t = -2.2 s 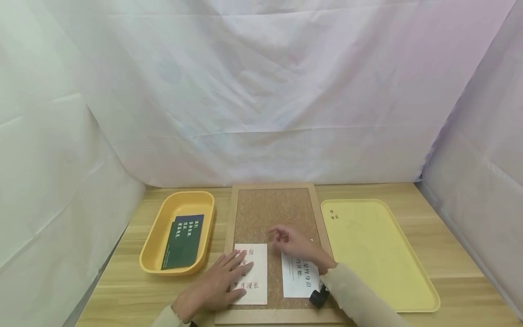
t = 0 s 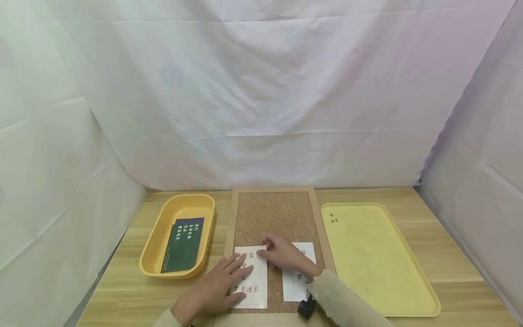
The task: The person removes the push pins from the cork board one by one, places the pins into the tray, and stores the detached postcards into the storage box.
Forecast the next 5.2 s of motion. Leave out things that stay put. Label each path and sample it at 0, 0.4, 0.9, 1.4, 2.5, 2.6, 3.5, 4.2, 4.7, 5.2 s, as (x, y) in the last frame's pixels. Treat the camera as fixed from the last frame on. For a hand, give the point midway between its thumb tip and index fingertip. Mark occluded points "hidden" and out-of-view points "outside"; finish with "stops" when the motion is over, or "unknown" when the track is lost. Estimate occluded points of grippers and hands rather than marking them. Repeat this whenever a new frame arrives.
left hand: (250, 284) (249, 284) (249, 283) (249, 282) (246, 267) (241, 263) (210, 246) (181, 233) (166, 233) (162, 237)

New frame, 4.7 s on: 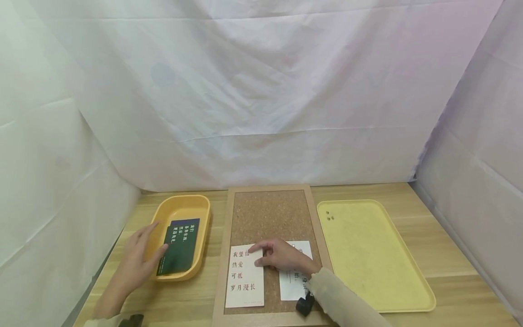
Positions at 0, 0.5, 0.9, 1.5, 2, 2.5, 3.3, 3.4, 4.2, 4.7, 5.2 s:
pale pink postcard with red Chinese writing: (245, 275) (245, 275) (246, 275) (245, 275) (245, 275) (245, 274) (244, 272) (244, 272) (240, 260) (234, 255) (227, 249)
left hand: (161, 235) (156, 239) (155, 242) (153, 243) (154, 246) unknown
right hand: (251, 260) (251, 261) (251, 261) (251, 261) (251, 261) (252, 260) (249, 258) (248, 257) (245, 245) (239, 239) (233, 235)

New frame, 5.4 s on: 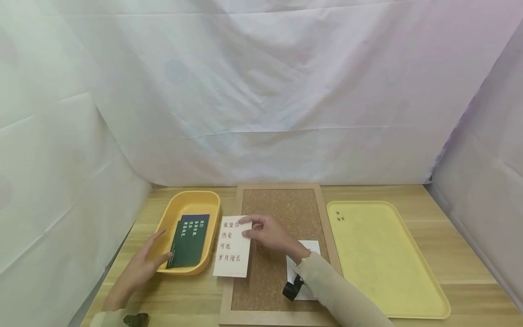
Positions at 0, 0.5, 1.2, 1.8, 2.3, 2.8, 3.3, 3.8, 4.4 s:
pale pink postcard with red Chinese writing: (233, 245) (227, 242) (220, 240) (212, 239) (206, 238) (202, 237) (198, 236) (194, 234) (193, 233)
right hand: (240, 231) (234, 228) (227, 224) (221, 223) (214, 222) (209, 221) (206, 219) (201, 219) (199, 219)

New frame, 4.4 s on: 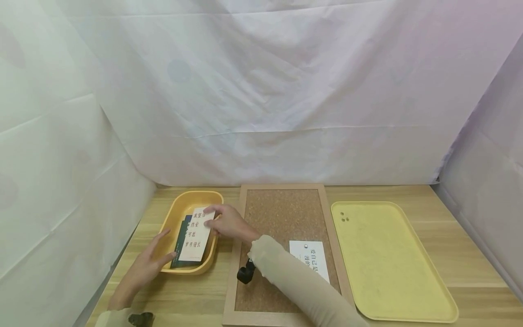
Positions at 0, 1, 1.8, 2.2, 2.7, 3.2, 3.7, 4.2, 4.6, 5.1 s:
pale pink postcard with red Chinese writing: (197, 233) (198, 235) (192, 238) (191, 240) (192, 240) (191, 239) (187, 243) stops
right hand: (203, 220) (203, 222) (195, 225) (194, 226) (195, 224) (195, 224) (195, 224) (195, 224) (195, 225) (200, 232)

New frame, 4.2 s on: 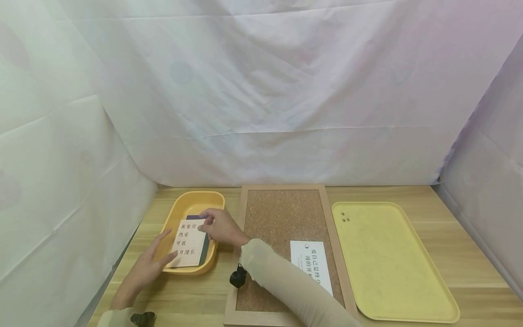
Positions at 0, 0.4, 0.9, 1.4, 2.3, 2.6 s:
right hand: (197, 224) (196, 225) (201, 232) (214, 236) (234, 242) (243, 240)

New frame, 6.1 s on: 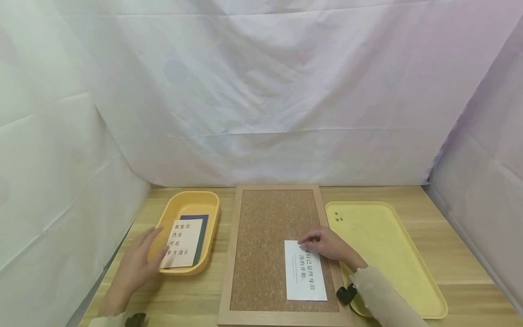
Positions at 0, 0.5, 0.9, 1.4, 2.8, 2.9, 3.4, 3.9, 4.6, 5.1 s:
left hand: (163, 239) (190, 238) (218, 245) (245, 260) (292, 280) (294, 281) (296, 283) unknown

